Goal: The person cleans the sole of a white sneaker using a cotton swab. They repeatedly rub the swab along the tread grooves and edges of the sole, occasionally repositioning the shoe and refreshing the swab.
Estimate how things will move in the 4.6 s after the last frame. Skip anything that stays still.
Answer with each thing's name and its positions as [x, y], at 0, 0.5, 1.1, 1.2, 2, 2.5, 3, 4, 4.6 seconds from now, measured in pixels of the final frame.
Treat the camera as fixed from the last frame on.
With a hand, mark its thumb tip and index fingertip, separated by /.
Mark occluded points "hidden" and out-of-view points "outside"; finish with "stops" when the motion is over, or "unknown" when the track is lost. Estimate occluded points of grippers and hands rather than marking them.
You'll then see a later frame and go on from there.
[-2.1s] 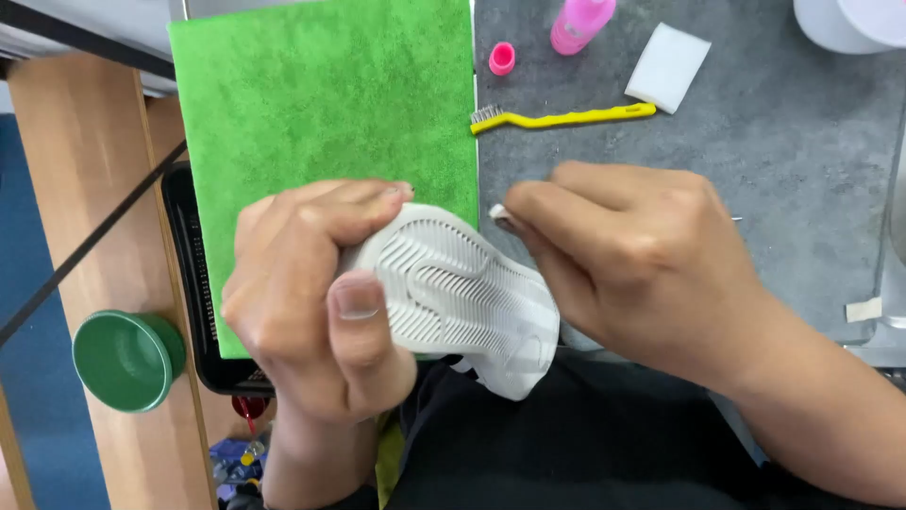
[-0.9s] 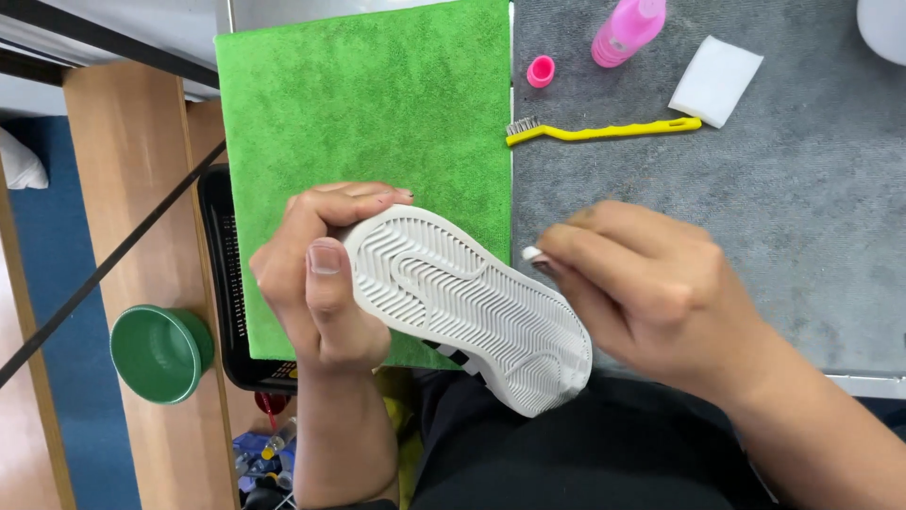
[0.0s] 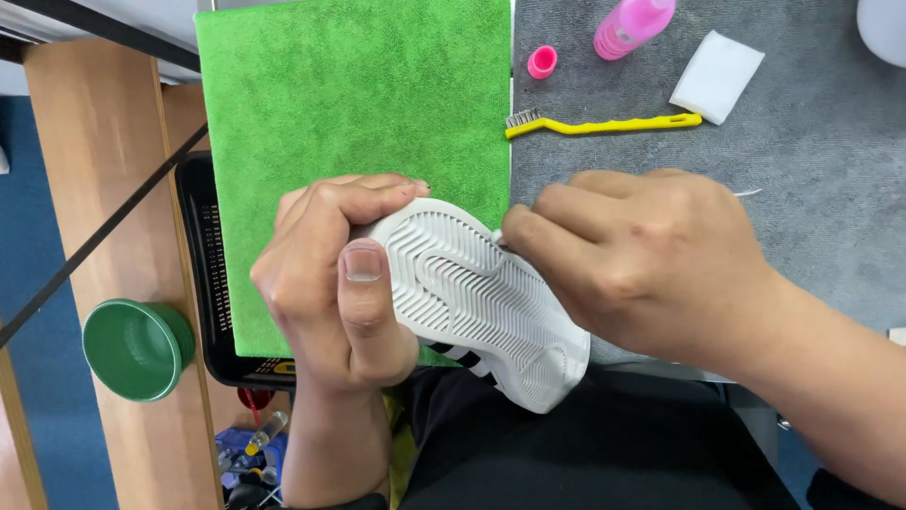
white sneaker with black stripes: [478, 302] [479, 310] [490, 305] [492, 304] [492, 308] [456, 309] [448, 310] [367, 268] [367, 268]
cotton swab with white wad wrapped on its tip: [497, 237] [481, 237] [507, 221] [493, 227] [481, 238] [599, 211] [632, 265] [638, 291] [612, 319]
left hand: [359, 250]/[411, 213] [388, 253]/[420, 217] [379, 261]/[424, 216] [379, 261]/[423, 216] [389, 262]/[423, 216] [290, 269]/[357, 222] [260, 277]/[333, 232] [434, 105]/[407, 81] [607, 345]/[612, 320]
right hand: [536, 208]/[553, 243] [547, 201]/[556, 258] [523, 205]/[551, 222] [550, 192]/[556, 237] [543, 210]/[559, 256] [602, 207]/[600, 225] [606, 264]/[618, 272] [651, 298]/[633, 289] [635, 330]/[621, 328]

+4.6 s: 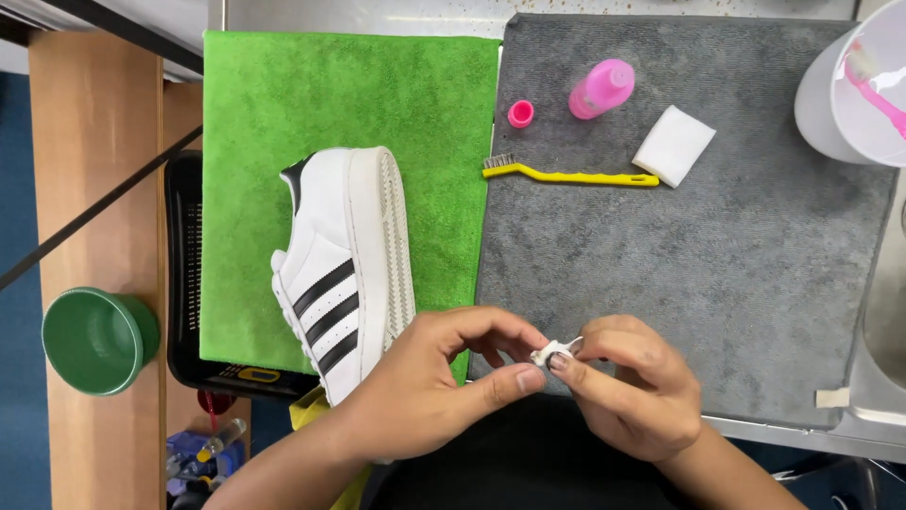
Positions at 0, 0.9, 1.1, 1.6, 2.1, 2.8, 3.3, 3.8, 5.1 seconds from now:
white sneaker with black stripes: [344, 276] [344, 276] [344, 276] [344, 276] [344, 276] [344, 276] [344, 276] [344, 276] [360, 301]
cotton swab with white wad wrapped on its tip: [552, 353] [494, 337] [493, 343] [488, 341] [491, 346] [488, 336] [493, 331] [496, 335] [441, 242]
left hand: [541, 376]/[550, 354] [495, 349]/[499, 327] [493, 349]/[492, 341] [466, 327]/[466, 321] [476, 341]/[477, 334] [473, 333]/[472, 331] [483, 343]/[487, 325] [483, 343]/[488, 326] [348, 191]/[350, 153]
right hand: [575, 366]/[560, 362] [508, 341]/[503, 335] [506, 344]/[508, 346] [507, 343]/[515, 323] [505, 337]/[509, 304] [492, 349]/[487, 327] [507, 337]/[489, 329] [498, 353]/[488, 337] [444, 244]/[437, 236]

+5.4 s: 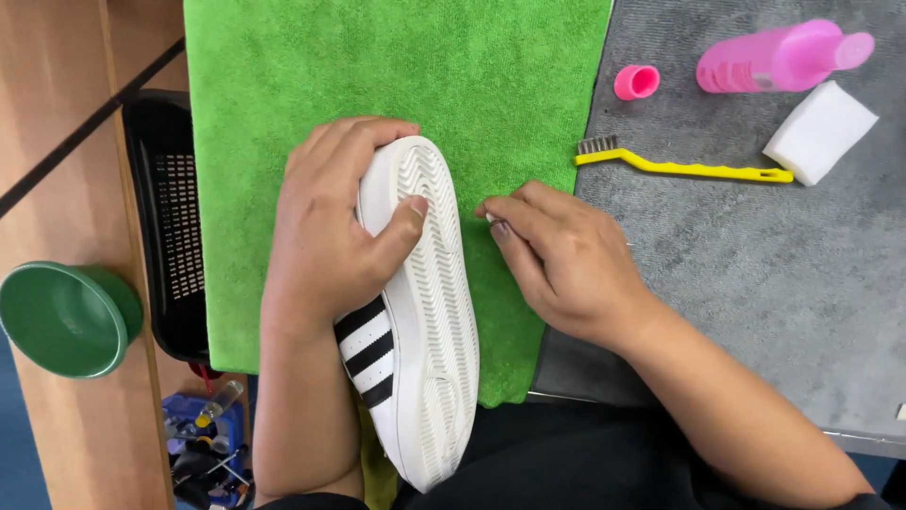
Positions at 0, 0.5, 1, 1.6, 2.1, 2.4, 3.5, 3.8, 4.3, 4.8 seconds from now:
white sneaker with black stripes: [415, 312] [409, 301] [415, 298] [416, 291] [418, 291] [416, 293] [411, 290] stops
cotton swab with white wad wrapped on its tip: [491, 218] [462, 216] [464, 210] [491, 204] [465, 212] [462, 213] [462, 215] [455, 222] [477, 199] [463, 215]
left hand: [418, 204]/[414, 137] [411, 204]/[407, 140] [427, 197]/[416, 135] [421, 190]/[413, 132] [428, 186]/[417, 131] [428, 191]/[415, 134] [421, 195]/[410, 132] [422, 191]/[410, 132] stops
right hand: [496, 226]/[480, 208] [469, 221]/[462, 206] [497, 225]/[495, 227] [503, 203]/[490, 172] [498, 211]/[493, 225] [497, 226]/[495, 232] [490, 211]/[490, 218] [482, 234]/[472, 225] [489, 195]/[484, 196] [490, 225]/[493, 231]

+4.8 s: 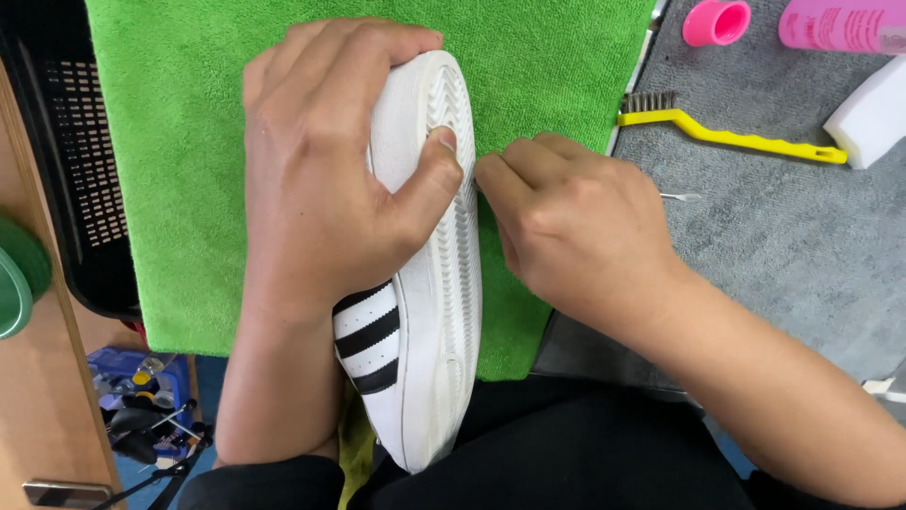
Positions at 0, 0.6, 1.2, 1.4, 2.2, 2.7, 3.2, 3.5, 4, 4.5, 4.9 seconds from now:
cotton swab with white wad wrapped on its tip: [478, 178] [510, 167] [477, 187] [470, 206] [500, 187] [474, 194] [474, 202] [471, 210] [478, 189] [476, 203] [475, 196]
right hand: [510, 193]/[515, 201] [523, 178]/[545, 187] [500, 195]/[516, 202] [493, 207]/[494, 211] [520, 183]/[514, 177] [501, 202]/[514, 211] [502, 205]/[518, 210] [493, 209]/[510, 220] [492, 185]/[516, 200] [495, 206]/[501, 206] [500, 200]/[515, 209]

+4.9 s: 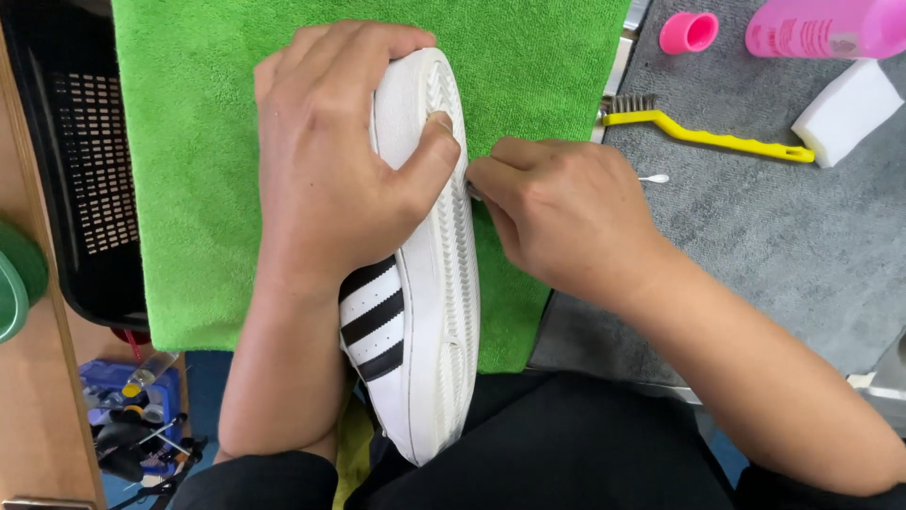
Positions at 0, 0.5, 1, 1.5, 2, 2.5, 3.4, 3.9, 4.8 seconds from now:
white sneaker with black stripes: [418, 258] [418, 255] [419, 256] [417, 256] [413, 264] [423, 255] [432, 244] [427, 244] [440, 250]
cotton swab with white wad wrapped on its tip: [471, 188] [473, 190] [478, 197] [470, 200] [509, 183] [543, 220] [469, 186] [461, 200] [463, 198]
left hand: [443, 124]/[427, 56] [444, 125]/[432, 58] [435, 132]/[425, 61] [440, 129]/[427, 61] [425, 138]/[415, 62] [390, 136]/[386, 54] [434, 125]/[424, 48] [441, 126]/[434, 47] [448, 121]/[440, 52]
right hand: [495, 192]/[510, 200] [496, 193]/[513, 197] [491, 192]/[498, 199] [496, 204]/[509, 208] [514, 184]/[511, 179] [532, 227]/[540, 220] [505, 207]/[494, 194] [498, 213]/[503, 219] [498, 216]/[503, 219]

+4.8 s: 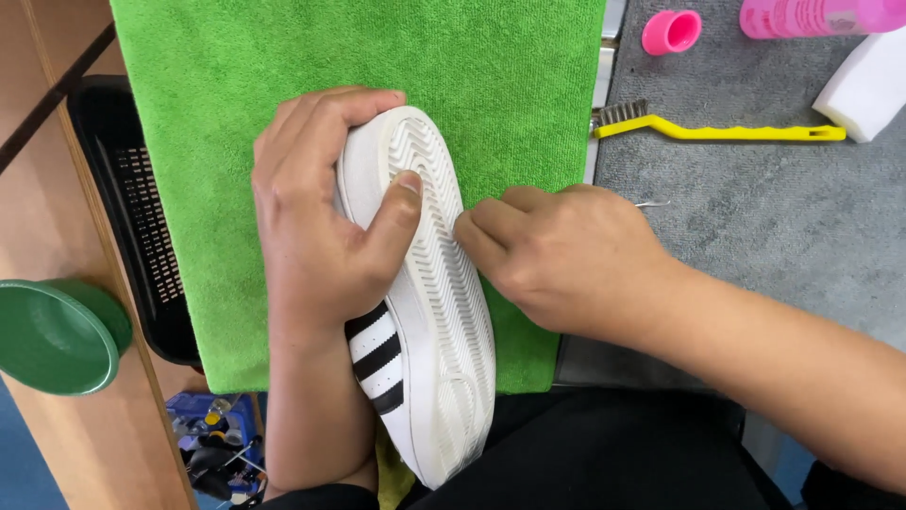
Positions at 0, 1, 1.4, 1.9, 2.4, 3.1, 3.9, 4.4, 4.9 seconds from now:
white sneaker with black stripes: [425, 297] [418, 289] [428, 282] [422, 279] [415, 275] [424, 276] stops
cotton swab with white wad wrapped on its tip: [459, 231] [513, 169] [471, 188] [454, 199] [455, 198] [471, 188] [454, 196] [499, 127] [463, 165]
left hand: [414, 177]/[400, 113] [356, 223]/[352, 131] [397, 187]/[384, 120] [406, 181]/[395, 119] [406, 184]/[394, 115] [411, 172]/[394, 115] [409, 169]/[397, 112] [408, 176]/[396, 118] [410, 178]/[397, 118]
right hand: [496, 244]/[500, 247] [527, 173]/[523, 161] [503, 186]/[488, 180] [475, 218]/[475, 208] [482, 210]/[488, 215] [497, 186]/[489, 179] [492, 215]/[480, 205] [507, 119]/[507, 128] [489, 153]/[482, 155]

